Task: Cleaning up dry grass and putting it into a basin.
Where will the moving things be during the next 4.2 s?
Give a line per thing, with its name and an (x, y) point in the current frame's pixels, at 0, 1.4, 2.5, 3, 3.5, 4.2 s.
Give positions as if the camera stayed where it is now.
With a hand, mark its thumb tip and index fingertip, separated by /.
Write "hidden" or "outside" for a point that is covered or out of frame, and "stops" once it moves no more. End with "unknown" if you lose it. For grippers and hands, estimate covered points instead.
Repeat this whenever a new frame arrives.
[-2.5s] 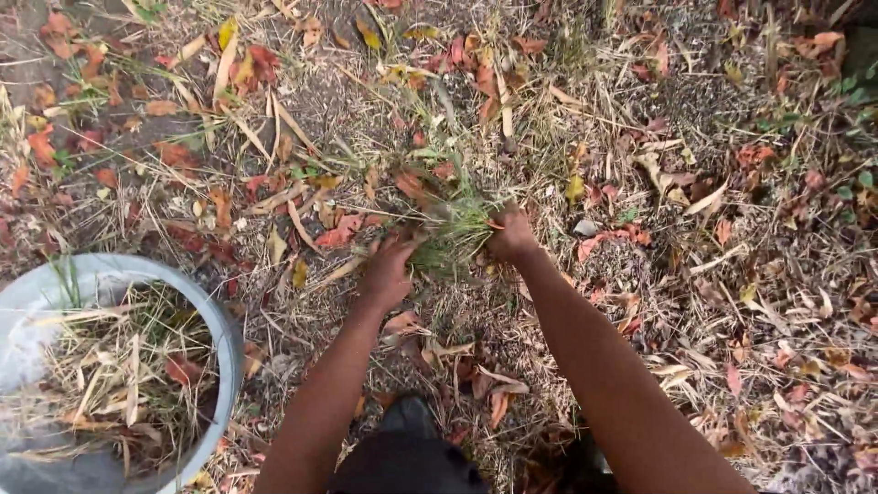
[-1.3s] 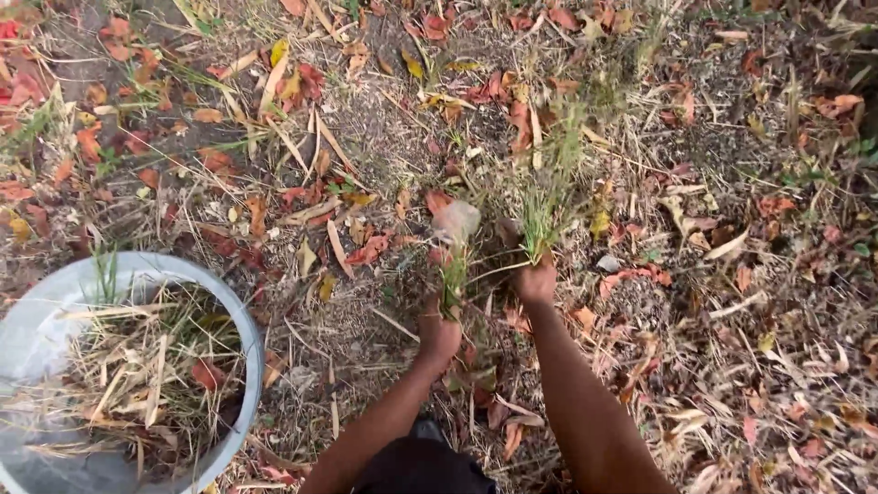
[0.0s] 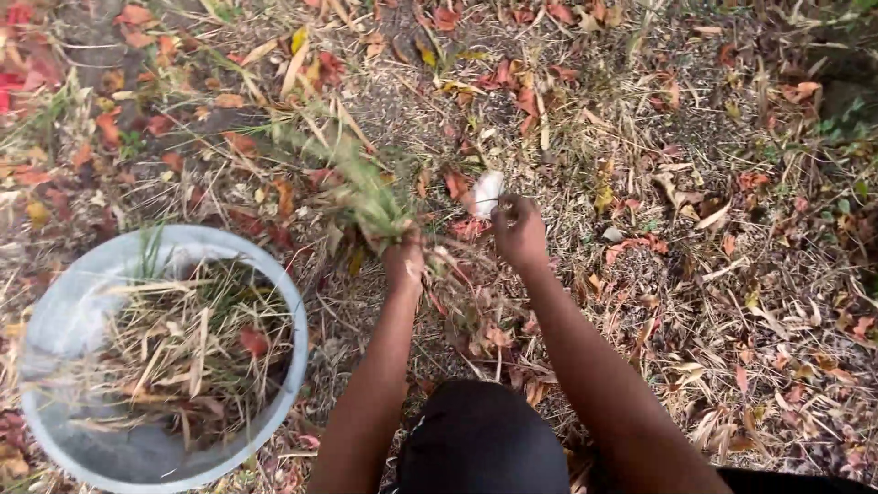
clump of long green grass: (370, 203) (122, 291) (146, 298) stops
crumpled clear plastic cup: (486, 193) (193, 325) (205, 329) stops
left hand: (417, 228)/(420, 233) (175, 327)/(103, 317) (406, 210)/(401, 208) (421, 178)/(390, 156) (443, 151)/(438, 148) (504, 178)/(493, 175)
right hand: (489, 221)/(495, 203) (218, 328)/(184, 318) (503, 155)/(485, 134) (500, 147)/(493, 142) (531, 198)/(536, 197) (571, 193)/(564, 178)

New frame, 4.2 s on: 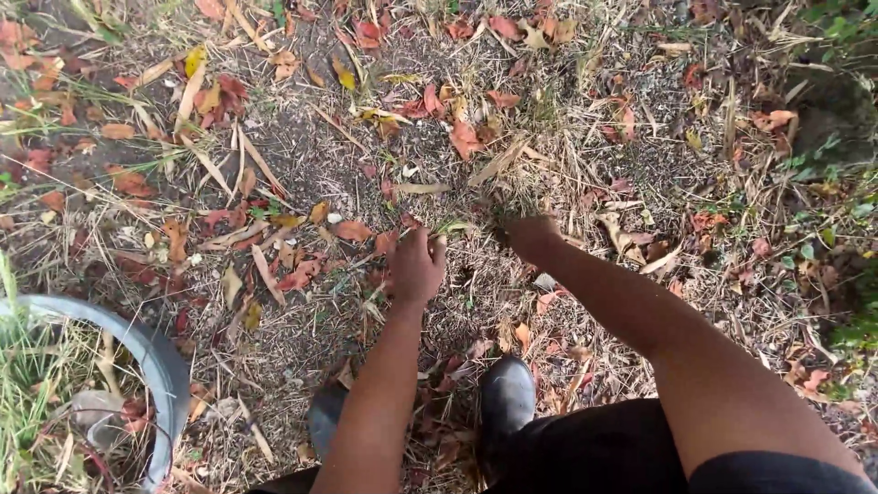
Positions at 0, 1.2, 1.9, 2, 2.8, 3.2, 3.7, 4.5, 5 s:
small bunch of green grass stalks: (446, 231) (373, 276) (356, 282) (354, 282) (406, 198) (371, 241) (261, 234) (216, 154) (199, 150)
bunch of dry grass and leaves: (505, 167) (495, 176) (515, 130) (513, 120) (525, 147) (518, 137) (499, 168) (390, 122) (413, 193)
left hand: (439, 236)/(428, 231) (360, 297)/(347, 305) (358, 307)/(342, 321) (355, 308)/(340, 322) (410, 217)/(404, 233) (371, 257)/(366, 268) (279, 252)/(272, 256) (202, 184)/(206, 179) (219, 158)/(218, 162)
right hand: (523, 242)/(518, 223) (491, 216)/(484, 198) (528, 128)/(523, 125) (534, 124)/(524, 118) (532, 164)/(533, 152) (545, 147)/(561, 141) (496, 203)/(504, 180) (389, 162)/(398, 151) (404, 187)/(404, 179)

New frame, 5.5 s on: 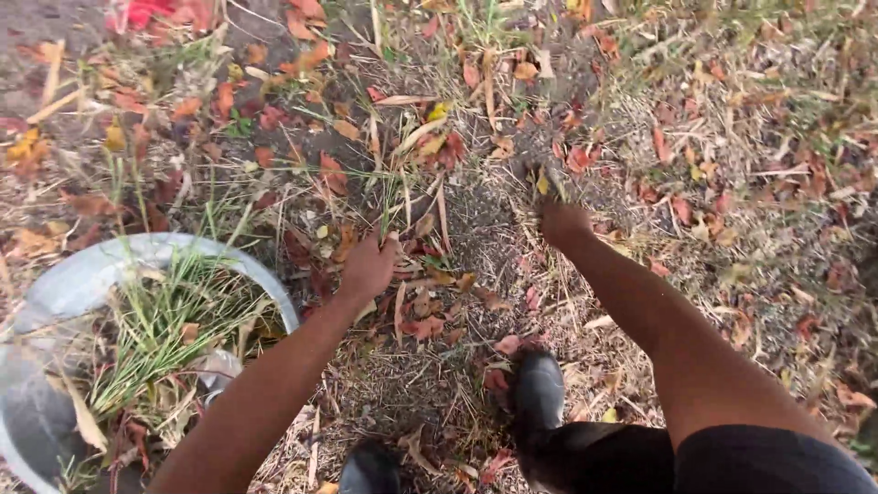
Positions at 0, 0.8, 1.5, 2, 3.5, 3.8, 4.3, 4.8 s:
small bunch of green grass stalks: (387, 206) (328, 209) (333, 225) (323, 184) (345, 247) (339, 243) (314, 170) (73, 338)
bunch of dry grass and leaves: (546, 192) (396, 191) (428, 148) (446, 240) (385, 149) (400, 166) (353, 157) (163, 335)
left hand: (393, 240)/(385, 234) (347, 249)/(337, 242) (347, 261)/(345, 271) (346, 218)/(325, 206) (358, 263)/(345, 254) (353, 257)/(345, 254) (328, 192)/(324, 185) (105, 326)/(104, 316)
right hand: (549, 218)/(551, 207) (409, 219)/(398, 210) (440, 192)/(444, 189) (456, 261)/(468, 244) (400, 139)/(404, 135) (417, 171)/(417, 159) (358, 186)/(361, 178) (135, 342)/(155, 287)

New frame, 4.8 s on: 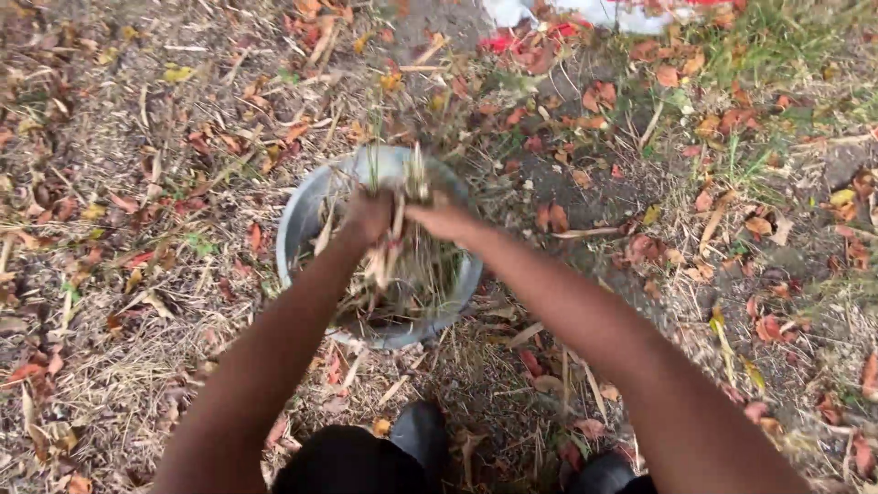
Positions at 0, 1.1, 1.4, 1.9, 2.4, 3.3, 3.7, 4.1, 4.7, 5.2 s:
pale blue plastic basin: (380, 247) (332, 199) (318, 190) stops
bunch of dry grass and leaves: (405, 220) (327, 176) stops
handful of green grass and straw: hidden hidden hidden hidden hidden hidden (506, 98) (506, 98) (508, 113) (546, 91)
left hand: (396, 189)/(388, 186) (251, 225)/(253, 224) (246, 210)/(217, 196) (455, 158)/(455, 148) (461, 204)/(460, 203) (509, 151)/(508, 148) (480, 142)/(481, 117) (488, 144)/(485, 124) (493, 145)/(483, 140) (544, 130)/(508, 106)
right hand: (408, 208)/(427, 189) (439, 192)/(445, 172) (469, 150)/(463, 139) (492, 204)/(472, 193) (494, 200)/(502, 200) (553, 153)/(559, 158) (555, 116)/(561, 110) (538, 84)/(531, 65) (548, 85)/(544, 88) (592, 73)/(573, 45)

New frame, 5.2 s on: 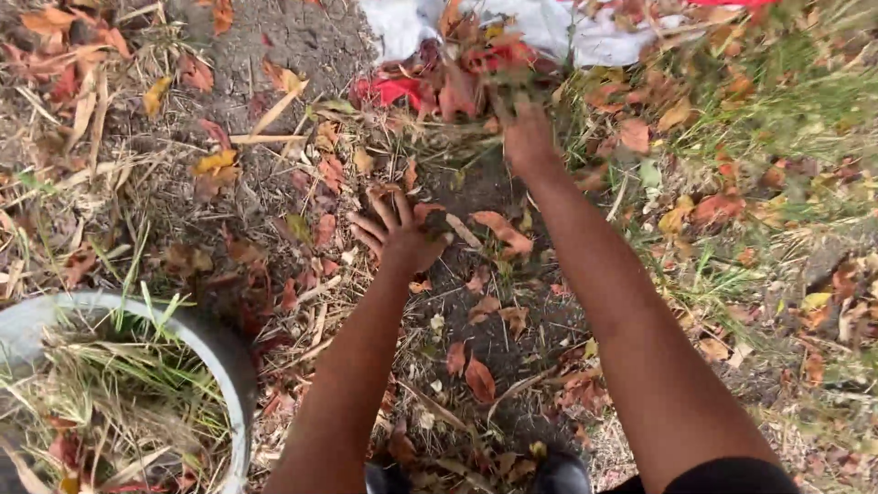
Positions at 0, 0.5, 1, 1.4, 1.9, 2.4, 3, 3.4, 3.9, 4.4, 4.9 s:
handful of green grass and straw: (466, 126) (449, 131) (444, 142) (514, 149) (514, 126) (506, 133) (524, 165) (542, 193) (561, 171) (570, 188) (555, 200)
left hand: (453, 237)/(403, 190) (453, 236)/(400, 189) (454, 235)/(409, 189) (454, 239)/(399, 187) (454, 236)/(403, 185) (458, 235)/(411, 187) (451, 238)/(398, 182) (450, 230)/(396, 180) (493, 268)/(464, 230) (566, 298)/(577, 243) (555, 276)/(550, 260)
right hand: (524, 131)/(497, 88) (489, 116)/(497, 78) (467, 144)/(473, 127) (556, 124)/(554, 98) (581, 103)/(597, 88) (544, 158)/(557, 156) (560, 182)/(564, 187) (591, 202)/(609, 179) (619, 210)/(623, 199) (606, 218)/(617, 218) (605, 227)/(611, 229)

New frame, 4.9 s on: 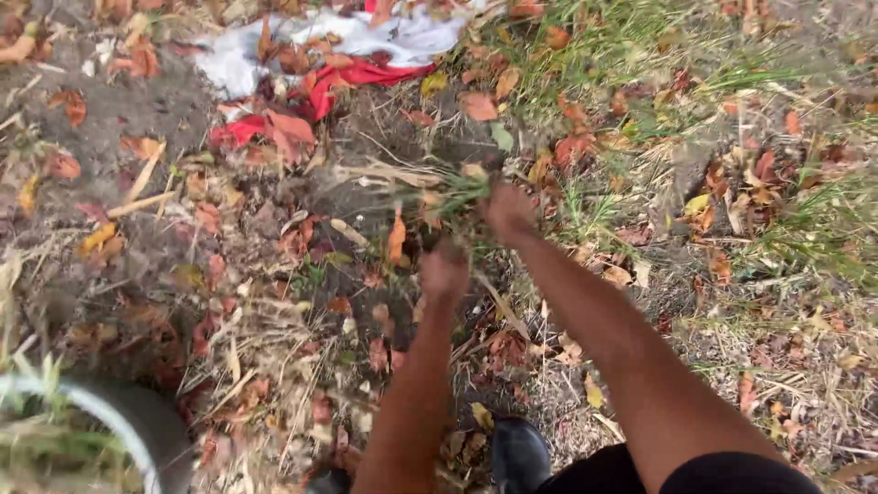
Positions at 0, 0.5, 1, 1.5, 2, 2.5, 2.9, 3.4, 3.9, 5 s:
handful of green grass and straw: (450, 185) (450, 182) (490, 164) (390, 149) (393, 205) (544, 235) (561, 234) (481, 301) (398, 323) (432, 298)
left hand: (457, 253)/(450, 240) (433, 237)/(421, 222) (396, 232)/(379, 218) (370, 270)/(348, 250) (385, 226)/(383, 223) (439, 297)/(438, 292) (520, 307)/(510, 286) (515, 310)/(506, 295) (431, 301)/(443, 300) (469, 296)/(462, 315)
right hand: (486, 195)/(495, 195) (470, 170)/(471, 152) (499, 172)/(504, 145) (415, 148)/(409, 134) (419, 186)/(429, 188) (568, 253)/(577, 220) (601, 264)/(613, 257) (530, 312)/(535, 297) (460, 363)/(448, 345) (492, 315)/(503, 309)

